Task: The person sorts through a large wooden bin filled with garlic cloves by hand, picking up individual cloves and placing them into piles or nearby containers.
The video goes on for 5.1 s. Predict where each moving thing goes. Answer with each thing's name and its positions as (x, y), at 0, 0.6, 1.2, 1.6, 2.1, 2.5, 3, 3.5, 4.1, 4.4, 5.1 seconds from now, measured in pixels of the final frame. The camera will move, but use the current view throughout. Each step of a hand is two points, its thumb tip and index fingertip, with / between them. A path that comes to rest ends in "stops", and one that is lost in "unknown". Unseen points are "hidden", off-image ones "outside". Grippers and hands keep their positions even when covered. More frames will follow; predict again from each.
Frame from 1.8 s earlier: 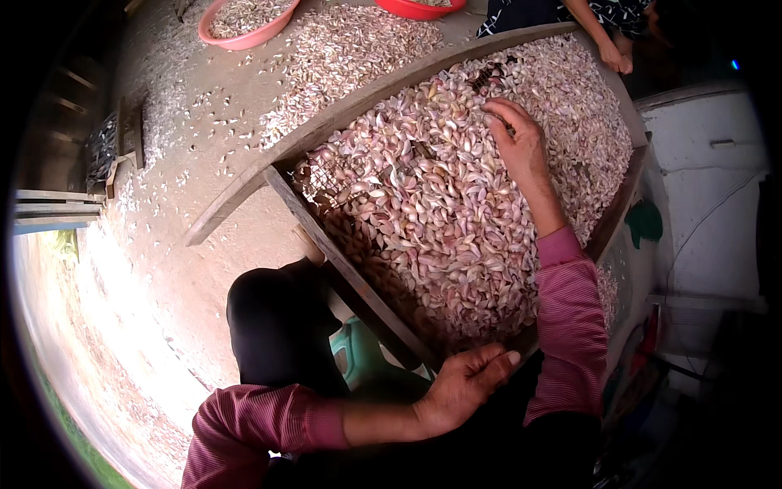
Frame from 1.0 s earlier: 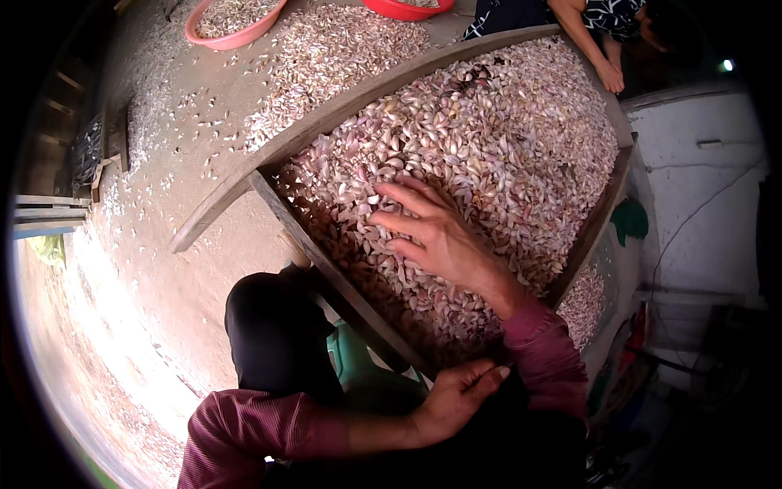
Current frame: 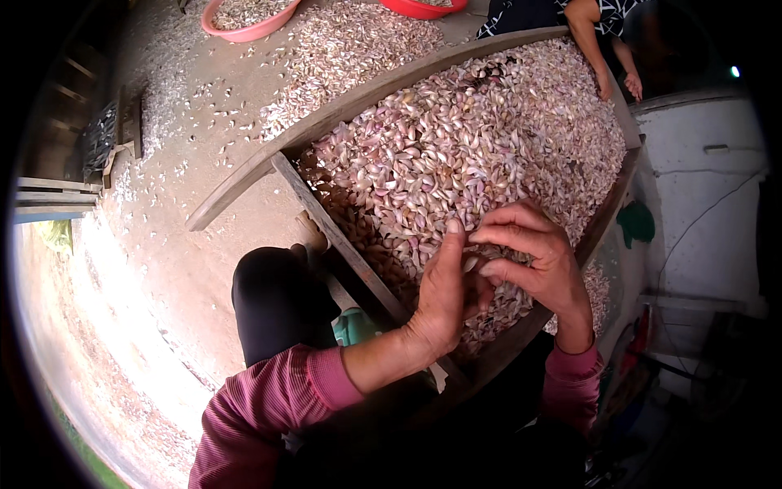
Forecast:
garlic clove: hidden hidden (429, 181) (464, 220) hidden hidden hidden hidden hidden hidden hidden
left hand: (454, 224)/(487, 258) (520, 305)/(509, 334) (517, 298)/(508, 326) (470, 237)/(477, 261) (485, 250)/(486, 277) (492, 265)/(504, 292) (500, 279)/(508, 306) (490, 298)/(493, 322) (495, 304)/(498, 328) (494, 303)/(495, 331) (500, 310)/(500, 335)
right hand: (495, 242)/(487, 228) (427, 141)/(434, 115) (435, 182)/(437, 174) (470, 211)/(467, 212) (453, 158)/(451, 149) (380, 189)/(378, 180) (392, 150)/(412, 108) (501, 237)/(502, 199) (553, 171)/(555, 155) (522, 186)/(521, 170) (491, 157)/(519, 138)

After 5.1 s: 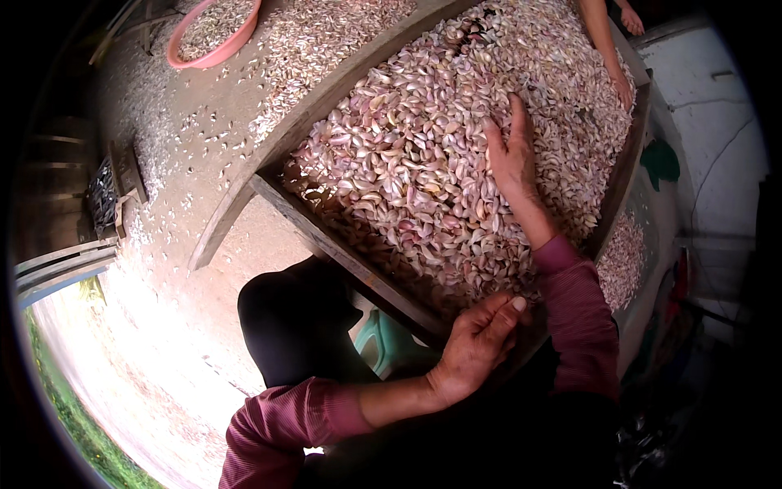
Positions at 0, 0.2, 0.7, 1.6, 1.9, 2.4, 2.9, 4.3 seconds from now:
left hand: (518, 298)/(522, 323) (525, 299)/(528, 322) (529, 297)/(531, 318) (511, 287)/(516, 315) (505, 274)/(511, 298) (511, 268)/(519, 294) (514, 271)/(519, 293) (512, 286)/(517, 308)
right hand: (488, 122)/(515, 95) (438, 97)/(474, 62) (405, 244)/(383, 205) (483, 131)/(482, 121) (500, 124)/(497, 120) (492, 125)/(490, 122) (487, 125)/(486, 117) (472, 198)/(469, 185)

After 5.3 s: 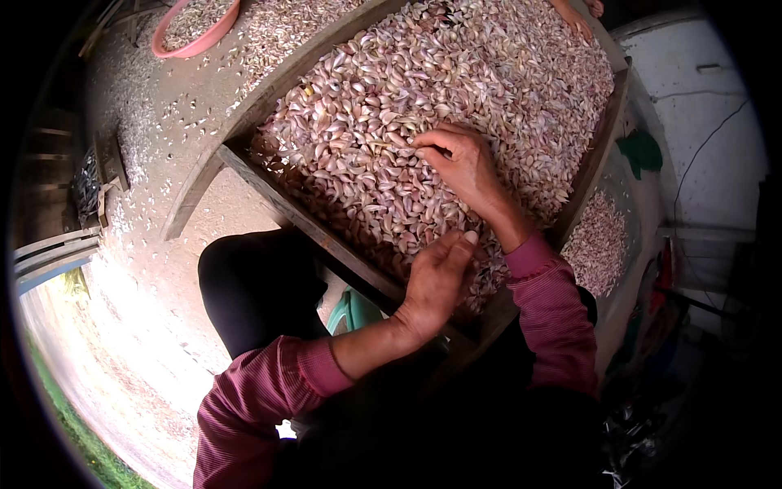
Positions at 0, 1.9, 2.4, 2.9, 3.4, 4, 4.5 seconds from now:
handful of garlic cloves: hidden hidden (437, 212) hidden hidden (409, 209) hidden
left hand: (469, 237)/(479, 258) (449, 203)/(461, 207) (419, 185)/(437, 187) (397, 168)/(421, 205) (427, 191)/(436, 231) (381, 165)/(422, 193) (430, 184)/(435, 213)
right hand: (424, 150)/(422, 143) (319, 100)/(310, 88) (395, 109)/(382, 102) (345, 134)/(342, 119) (415, 53)/(408, 40) (421, 153)/(409, 145) (417, 66)/(411, 58)

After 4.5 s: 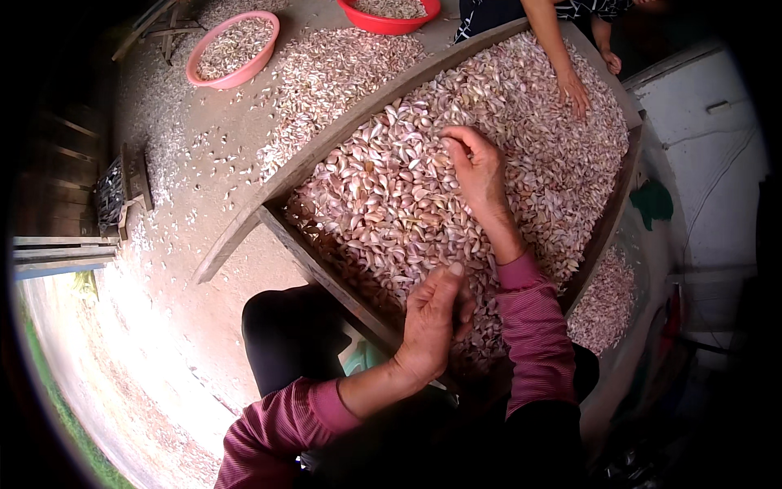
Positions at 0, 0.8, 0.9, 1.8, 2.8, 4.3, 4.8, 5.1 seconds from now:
garlic clove: hidden hidden hidden hidden hidden hidden (476, 194) (467, 262)
left hand: (454, 267)/(457, 293) (462, 275)/(468, 304) (464, 275)/(472, 305) (431, 257)/(465, 276) (483, 292)/(484, 306) (494, 309)/(498, 309) (473, 284)/(481, 286) (462, 278)/(465, 286)
right hand: (446, 142)/(441, 135) (436, 157)/(432, 145) (433, 162)/(431, 148) (459, 179)/(453, 163) (461, 162)/(453, 150) (401, 142)/(395, 134) (480, 201)/(477, 191) (480, 261)/(474, 250)

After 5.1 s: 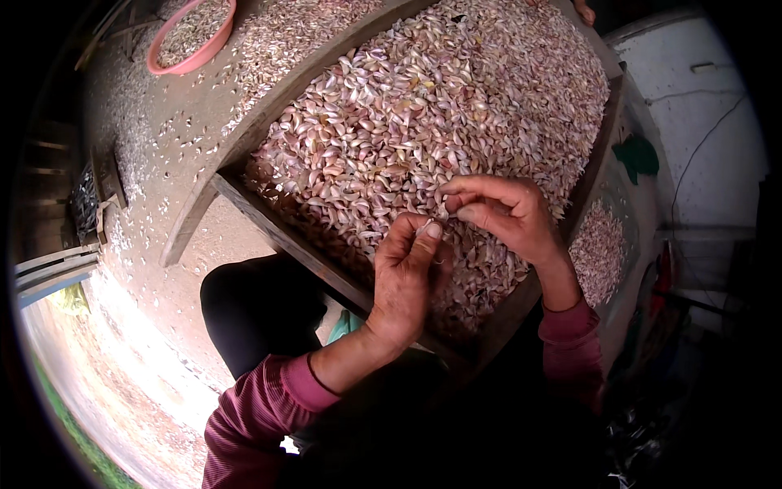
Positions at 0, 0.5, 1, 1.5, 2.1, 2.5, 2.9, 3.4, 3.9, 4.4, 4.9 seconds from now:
white garlic clove: hidden (433, 152) (471, 195) hidden hidden hidden hidden hidden hidden hidden hidden
left hand: (436, 227)/(441, 236) (434, 213)/(443, 213) (423, 196)/(454, 221) (504, 305)/(514, 314) (504, 334)/(517, 335) (502, 334)/(512, 338) (504, 344)/(513, 347) (490, 334)/(498, 334) (493, 337)/(499, 335) (489, 327)/(491, 328) (495, 322)/(496, 322)
right hand: (456, 208)/(448, 196) (432, 156)/(433, 146) (481, 193)/(479, 177) (468, 171)/(461, 160) (369, 125)/(355, 95) (479, 85)/(490, 66) (395, 213)/(392, 187) (369, 84)/(371, 69) (420, 125)/(420, 94) (515, 154)/(507, 139) (528, 118)/(539, 110)

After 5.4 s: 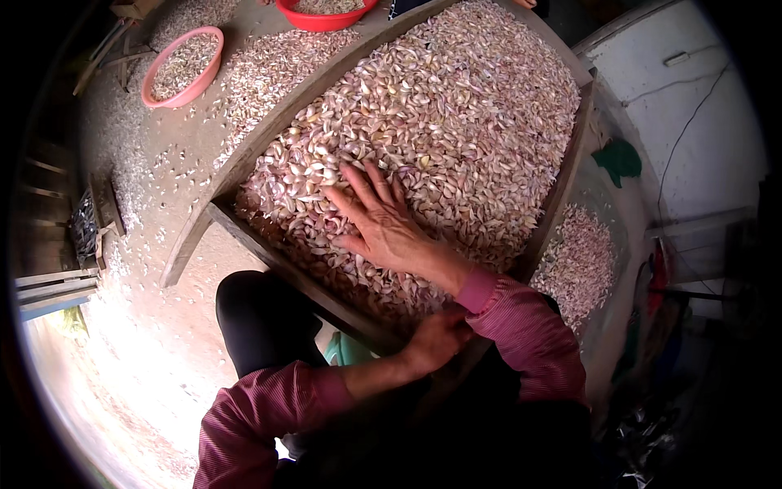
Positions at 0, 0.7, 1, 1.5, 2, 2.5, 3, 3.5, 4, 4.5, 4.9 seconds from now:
slender garlic clove: hidden hidden hidden hidden hidden hidden hidden hidden hidden (418, 212) (441, 223)
left hand: (475, 333)/(480, 326) (466, 322)/(468, 317) (461, 318)/(464, 313) (463, 311)/(468, 307) (456, 302)/(460, 296) (413, 237)/(433, 254) (407, 232)/(426, 253) (460, 273)/(460, 292) (469, 287)/(470, 301) (419, 232)/(415, 230) (441, 239)/(429, 239)
right hand: (345, 236)/(336, 183) (432, 167)/(431, 157) (396, 151)/(394, 139) (467, 154)/(472, 151) (428, 157)/(420, 149) (431, 203)/(427, 197) (419, 216)/(409, 208) (397, 170)/(402, 168) (362, 151)/(357, 138) (421, 205)/(416, 197) (445, 225)/(435, 217)

